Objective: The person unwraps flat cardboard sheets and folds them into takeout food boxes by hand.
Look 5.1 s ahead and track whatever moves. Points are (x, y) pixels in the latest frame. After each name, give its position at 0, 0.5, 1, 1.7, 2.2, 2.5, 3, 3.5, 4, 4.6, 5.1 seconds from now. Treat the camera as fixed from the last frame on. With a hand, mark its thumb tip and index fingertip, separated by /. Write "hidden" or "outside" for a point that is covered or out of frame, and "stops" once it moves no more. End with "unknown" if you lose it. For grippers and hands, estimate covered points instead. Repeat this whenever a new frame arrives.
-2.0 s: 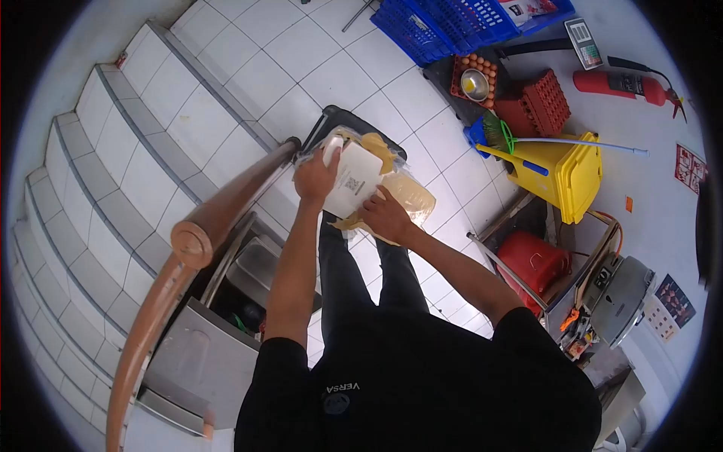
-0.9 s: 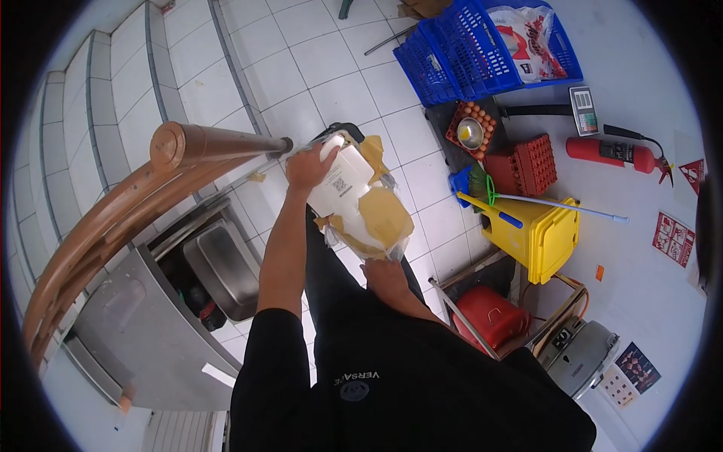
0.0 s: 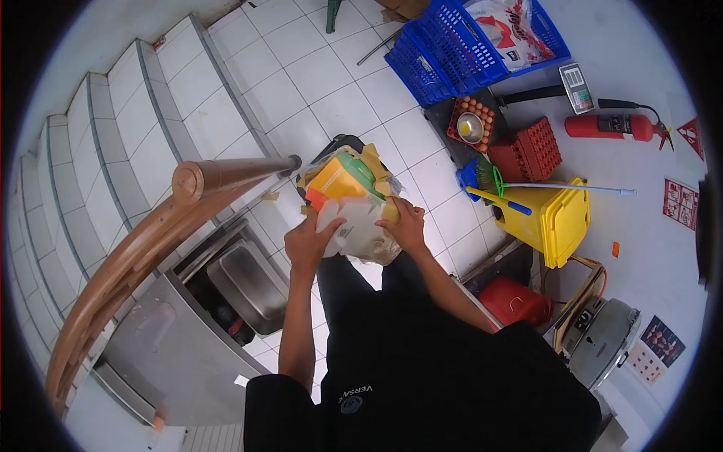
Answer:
stack of flat white cardboard box blanks: (359, 229) (313, 266) (322, 343) (262, 383) (254, 385) (251, 383) (238, 388) stops
white takeout box with orange and green print: hidden hidden hidden hidden hidden hidden (252, 401) (255, 395) (253, 406) (258, 426) (256, 395)
left hand: (344, 222)/(319, 220) (258, 275)/(230, 261) (264, 375)/(276, 368) (235, 410)/(222, 406) (248, 412)/(237, 416) (274, 407)/(270, 407) (281, 411)/(271, 409) (285, 399)/(285, 398) (280, 412)/(282, 407) (260, 420)/(255, 417) (265, 407)/(262, 398)
right hand: (376, 227)/(393, 198) (373, 288)/(371, 263) (341, 324)/(336, 312) (281, 398)/(285, 384) (271, 392)/(269, 385) (279, 397)/(273, 388) (285, 405)/(275, 400) (265, 391)/(262, 385) (266, 406)/(265, 398) (266, 423)/(256, 419) (278, 407)/(275, 397)

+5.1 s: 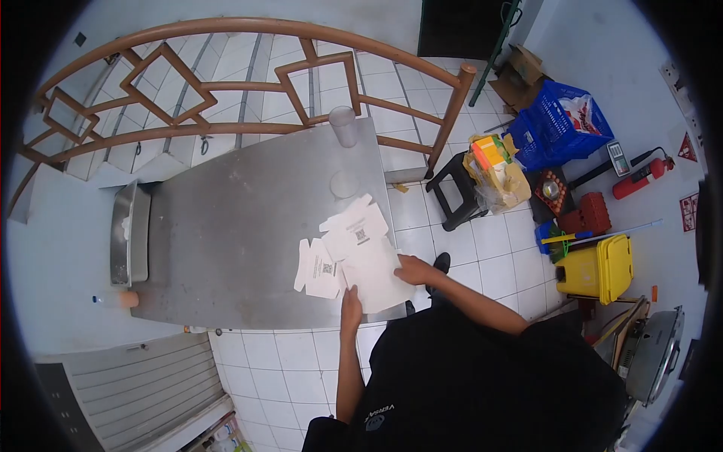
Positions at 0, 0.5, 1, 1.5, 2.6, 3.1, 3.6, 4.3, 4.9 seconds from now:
white takeout box with orange and green print: (368, 254) (369, 255) (373, 262) (364, 256) (352, 255) (364, 245) (525, 268) (613, 374) (614, 397)
left hand: (356, 286)/(352, 283) (374, 292)/(361, 281) (382, 310)/(357, 298) (371, 303)/(367, 307) (362, 294)/(350, 293) (354, 286)/(342, 285) (519, 293)/(514, 286) (586, 388)/(590, 383) (610, 390)/(607, 389)
right hand: (395, 268)/(393, 260) (395, 277)/(397, 271) (404, 292)/(414, 274) (404, 286)/(410, 280) (388, 261)/(387, 259) (402, 257)/(395, 253) (538, 307)/(532, 290) (598, 384)/(595, 380) (614, 403)/(611, 402)

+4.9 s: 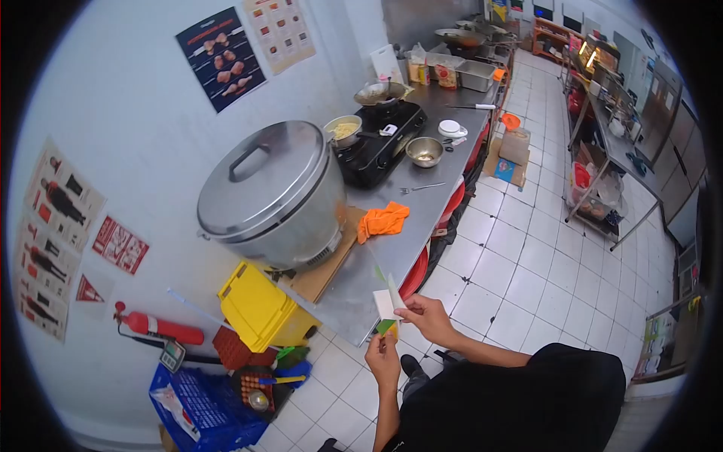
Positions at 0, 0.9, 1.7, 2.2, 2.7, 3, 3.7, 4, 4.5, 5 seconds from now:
white takeout box with orange and green print: (387, 303) (404, 294) (418, 292) (443, 243) (450, 246) (456, 248) (449, 254) (470, 258) (481, 291) (464, 258)
left hand: (388, 332)/(389, 330) (452, 266)/(449, 260) (453, 267)/(439, 266) (445, 263)/(446, 260) (465, 269)/(461, 266) (465, 259)/(454, 264) (465, 243)/(443, 240) (481, 280)/(476, 274) (482, 298)/(476, 294) (471, 275)/(462, 273)
right hand: (399, 310)/(400, 310) (457, 257)/(452, 254) (474, 267)/(461, 261) (475, 263)/(464, 255) (477, 257)/(471, 253) (474, 246)/(472, 242) (472, 255)/(465, 257) (484, 266)/(467, 248) (488, 280)/(484, 276) (483, 266)/(477, 256)

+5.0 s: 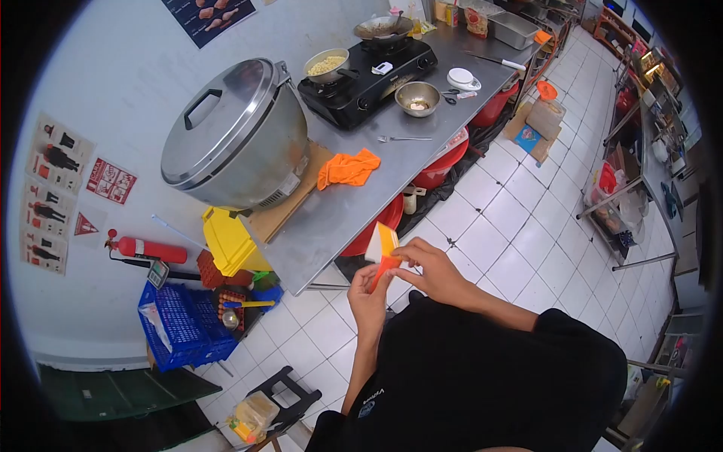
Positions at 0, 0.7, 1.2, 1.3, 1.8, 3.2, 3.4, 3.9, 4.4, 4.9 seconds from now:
white takeout box with orange and green print: (383, 251) (341, 277) (344, 275) (349, 275) (379, 274) (340, 261) (332, 251) (343, 230) (348, 221) (372, 210)
left hand: (389, 272)/(382, 265) (386, 274)/(392, 259) (375, 264)/(372, 254) (373, 262)/(370, 253) (376, 260)/(376, 254) (366, 274)/(352, 268) (364, 267)/(350, 263) (370, 273)/(350, 270) (385, 278)/(381, 271) (381, 279)/(379, 274)
right hand: (399, 270)/(396, 255) (394, 256)/(389, 247) (390, 254)/(388, 247) (387, 257)/(386, 252) (388, 250)/(391, 244) (397, 266)/(396, 259) (394, 282)/(391, 278) (400, 261)/(403, 255) (391, 277)/(389, 270) (393, 274)/(390, 273)

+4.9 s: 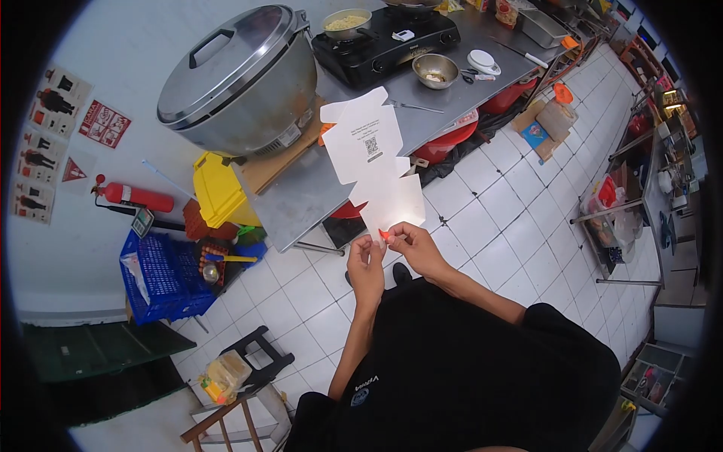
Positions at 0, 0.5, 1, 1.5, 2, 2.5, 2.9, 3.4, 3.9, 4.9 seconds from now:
white takeout box with orange and green print: (377, 169) (371, 169) (393, 169) (362, 179) (370, 201) (376, 217) (378, 227) (384, 206) (341, 253) (331, 246)
left hand: (377, 243)/(375, 238) (374, 236)/(373, 233) (381, 239)/(377, 236) (372, 243)/(369, 244) (369, 247)/(354, 237) (360, 235)/(360, 232) (357, 241)/(353, 232) (373, 244)/(357, 241) (350, 252)/(351, 238) (359, 242)/(357, 227)
right hand: (390, 239)/(386, 238) (389, 236)/(387, 237) (387, 237)/(380, 235) (409, 218)/(415, 206) (415, 204)/(408, 193) (398, 217)/(399, 208) (396, 225)/(391, 212) (420, 199)/(411, 184) (383, 244)/(372, 229) (376, 256)/(366, 228)

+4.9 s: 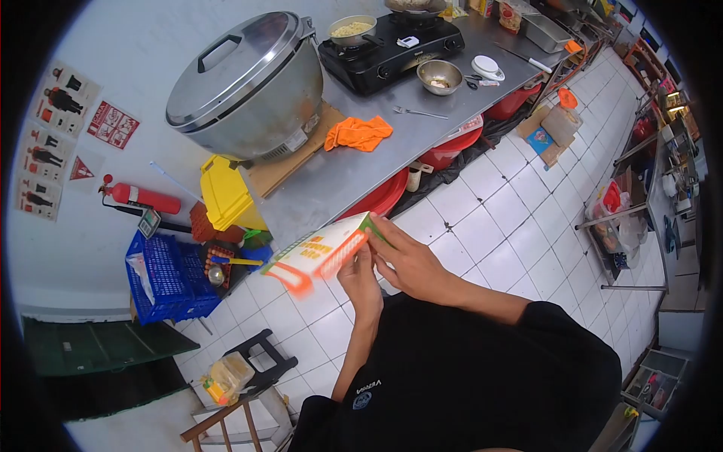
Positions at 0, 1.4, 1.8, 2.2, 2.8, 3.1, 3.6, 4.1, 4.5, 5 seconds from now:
white takeout box with orange and green print: (334, 247) (324, 317) (289, 419) outside outside outside outside outside stops
left hand: (362, 245)/(360, 230) (296, 345)/(295, 340) (282, 445)/(278, 442) outside outside outside outside outside stops
right hand: (378, 258)/(369, 230) (310, 336)/(304, 328) (297, 423)/(287, 413) outside outside outside outside outside outside outside

